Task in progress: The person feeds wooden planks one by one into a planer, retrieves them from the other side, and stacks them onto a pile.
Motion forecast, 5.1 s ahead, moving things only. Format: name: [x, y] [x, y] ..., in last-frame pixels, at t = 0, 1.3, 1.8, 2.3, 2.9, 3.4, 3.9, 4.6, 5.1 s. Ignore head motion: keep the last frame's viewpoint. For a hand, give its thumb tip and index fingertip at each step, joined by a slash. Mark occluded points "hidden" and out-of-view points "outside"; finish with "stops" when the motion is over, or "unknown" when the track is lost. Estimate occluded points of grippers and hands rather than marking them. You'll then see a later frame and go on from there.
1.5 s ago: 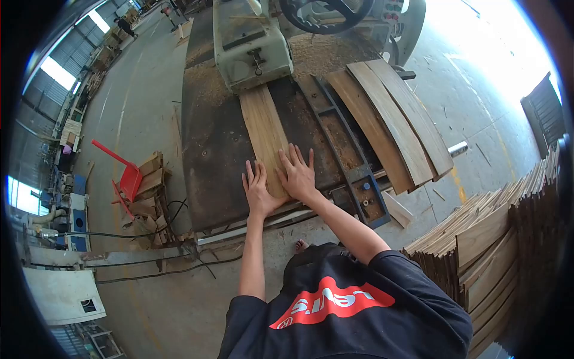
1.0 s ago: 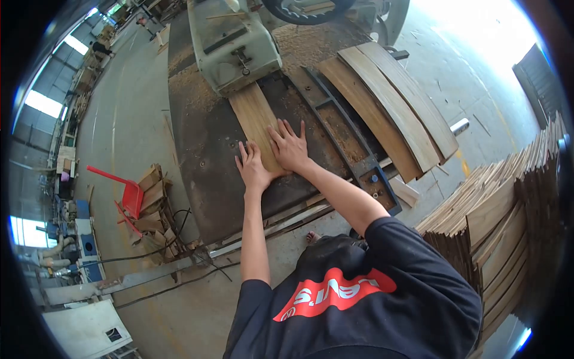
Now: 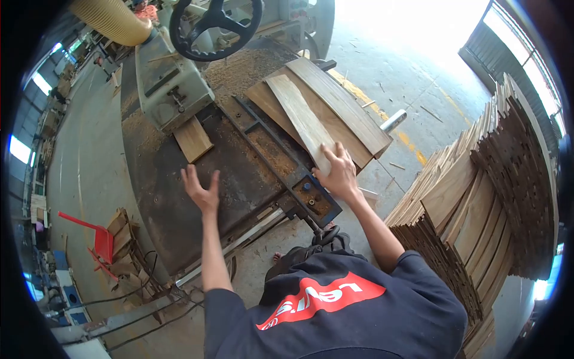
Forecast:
narrow pale wooden plank: [303, 121] [207, 173] [198, 160] [191, 139] [189, 136] [189, 136] hidden hidden hidden
pale bark-edged wooden plank: [343, 103] [343, 103] [343, 103] [343, 103] [332, 99] [270, 181] [232, 205] [207, 178] [191, 151]
left hand: [218, 173]/[191, 164] [251, 219]/[221, 199] [235, 207]/[210, 186] [217, 178]/[194, 161] [215, 170]/[186, 163] [311, 239]/[259, 203] [288, 255]/[237, 225] [248, 233]/[219, 204] [226, 192]/[200, 167]
right hand: [320, 171]/[327, 142] [236, 195]/[232, 178] [223, 181]/[221, 165] [205, 157]/[206, 141] [340, 130]/[352, 116] [304, 174]/[272, 196] [262, 202]/[250, 214] [238, 207]/[232, 187] [214, 166]/[212, 151]

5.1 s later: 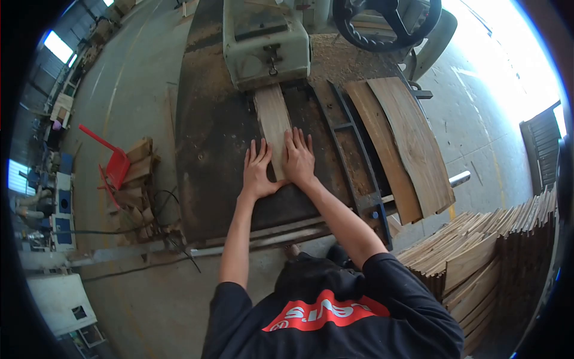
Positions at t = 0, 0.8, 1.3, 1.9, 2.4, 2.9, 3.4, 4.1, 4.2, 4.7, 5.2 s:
pale bark-edged wooden plank: [274, 127] [295, 119] [295, 119] hidden hidden hidden hidden hidden hidden hidden hidden
wide wavy-edged wooden plank: [414, 142] [416, 139] [414, 159] [330, 197] [283, 188] [277, 165] [268, 124] [272, 111] [272, 111] [272, 111] hidden
wide golden-brown wooden plank: [386, 151] [386, 151] [386, 151] [386, 151] [386, 151] [386, 151] [386, 151] [398, 142] [397, 144] [380, 174] [285, 193]
left hand: [289, 183]/[270, 144] [282, 190]/[265, 173] [286, 200]/[276, 188] [348, 269]/[309, 230] [296, 246]/[262, 214] [286, 221]/[253, 186] [274, 178]/[246, 142] [268, 187]/[243, 173] [267, 188]/[242, 175] [366, 257]/[340, 216] [309, 259]/[274, 223]
right hand: [286, 150]/[290, 132] [408, 175]/[437, 145] [396, 195]/[424, 165] [311, 222]/[341, 182] [290, 218]/[302, 192] [284, 191]/[293, 167] [281, 137]/[283, 123] [387, 180]/[407, 150] [390, 171]/[401, 149] [396, 176]/[402, 176] [303, 193]/[302, 184]

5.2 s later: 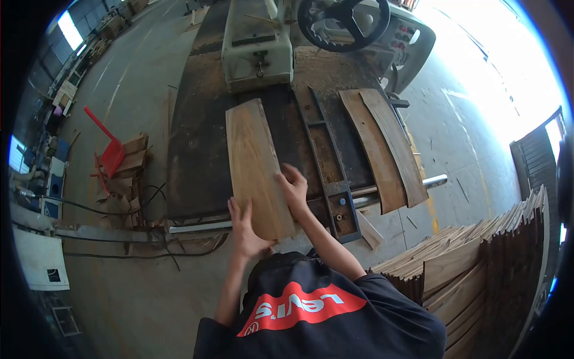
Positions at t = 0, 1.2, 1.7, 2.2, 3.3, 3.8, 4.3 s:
wide golden-brown wooden plank: [257, 169] [239, 142] [242, 125] [256, 110] [250, 98] hidden hidden
narrow brown wooden plank: [397, 145] [397, 145] [397, 145] [397, 145] [316, 165] [261, 172] [255, 143]
left hand: [277, 239]/[246, 199] [263, 211]/[242, 178] [263, 187]/[242, 153] [260, 156]/[238, 127] [329, 253]/[296, 207] [283, 239]/[253, 194] [272, 200]/[250, 164]
right hand: [275, 176]/[275, 170] [266, 191]/[269, 173] [264, 160]/[266, 143] [272, 130]/[281, 109] [336, 182]/[310, 191] [276, 199]/[284, 180] [263, 175]/[272, 157]

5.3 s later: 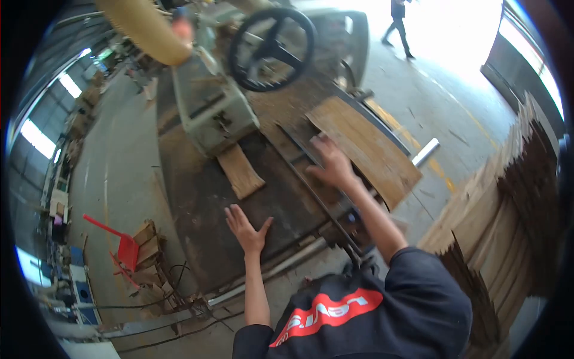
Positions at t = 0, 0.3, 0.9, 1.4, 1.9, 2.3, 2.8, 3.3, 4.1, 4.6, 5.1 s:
wide knotted wooden plank: [368, 148] [363, 148] [366, 134] [315, 212] [264, 232] [247, 216] [235, 191] [235, 171] [235, 171] [235, 171] hidden
tan wooden plank: hidden hidden [368, 150] [368, 150] [368, 150] [368, 150] [368, 150] [368, 150] [355, 169] [270, 226] [250, 207]
left hand: [271, 218]/[235, 204] [265, 216]/[234, 207] [274, 237]/[253, 228] [352, 284]/[301, 247] [296, 285]/[252, 261] [281, 265]/[237, 240] [266, 235]/[228, 213] [255, 223]/[224, 209] [324, 250]/[286, 229] [310, 270]/[267, 250] [289, 249]/[251, 228]
right hand: [310, 169]/[314, 139] [375, 194]/[392, 151] [388, 164]/[391, 160] [360, 220]/[351, 211] [298, 246]/[298, 226] [279, 229]/[282, 207] [264, 199]/[267, 182] [310, 166]/[318, 141] [366, 190]/[358, 195] [300, 242]/[294, 241] [275, 226]/[274, 207]

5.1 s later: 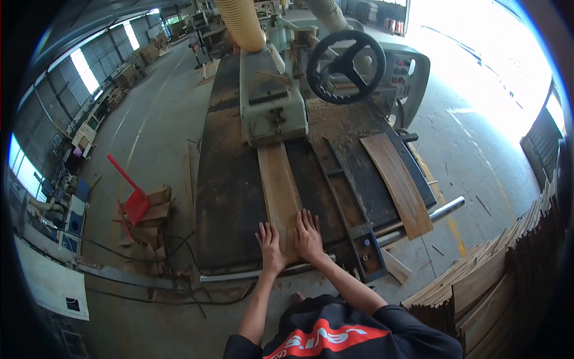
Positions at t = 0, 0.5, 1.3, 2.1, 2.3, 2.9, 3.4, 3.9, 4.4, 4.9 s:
tan wooden plank: [282, 199] [276, 172] [276, 158] [276, 158] [276, 158] hidden hidden hidden hidden hidden
brown grained wooden plank: [398, 184] [398, 184] [395, 180] [284, 231] [281, 223] [277, 196] [275, 175] [277, 175] [277, 175] hidden
left hand: [299, 254]/[272, 222] [291, 223]/[266, 193] [289, 212]/[260, 198] [309, 284]/[267, 257] [302, 279]/[267, 248] [299, 251]/[265, 219] [292, 217]/[262, 188] [279, 206]/[255, 190] [285, 237]/[260, 216] [326, 347]/[318, 345]
right hand: [295, 228]/[300, 210] [288, 194]/[293, 180] [396, 218]/[415, 195] [313, 253]/[304, 250] [309, 253]/[311, 238] [293, 220]/[294, 204] [289, 186]/[290, 174] [360, 285]/[360, 278] outside outside

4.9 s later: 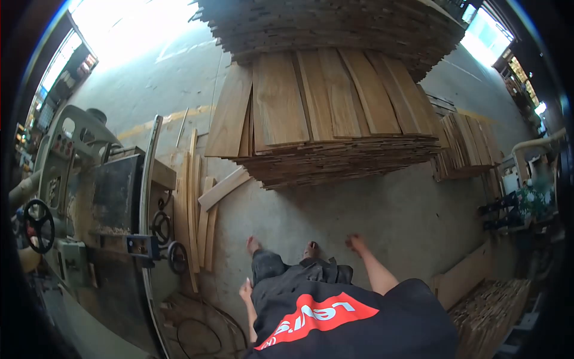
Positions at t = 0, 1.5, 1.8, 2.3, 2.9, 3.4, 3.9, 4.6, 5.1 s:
bundle of wooden planks: [231, 112] [235, 112] [230, 125] [210, 160] [118, 228] [105, 211] [87, 230] stops
smooth honey-colored wooden plank: hidden hidden hidden hidden hidden hidden [103, 216] [123, 294] [115, 282]
left hand: [252, 278]/[251, 283] [236, 135]/[236, 139] [226, 152]/[226, 154] [227, 196]/[215, 195] [161, 227]/[161, 235] [113, 232]/[125, 237] [146, 303]/[148, 301] [162, 299]/[138, 308] [147, 283]/[128, 294]
right hand: [347, 234]/[346, 237] [288, 144]/[290, 149] [287, 146]/[288, 151] [227, 191]/[236, 187] [159, 217]/[165, 210] [128, 198]/[134, 179] [116, 223]/[117, 207] [139, 289]/[129, 280] [130, 276]/[122, 269]

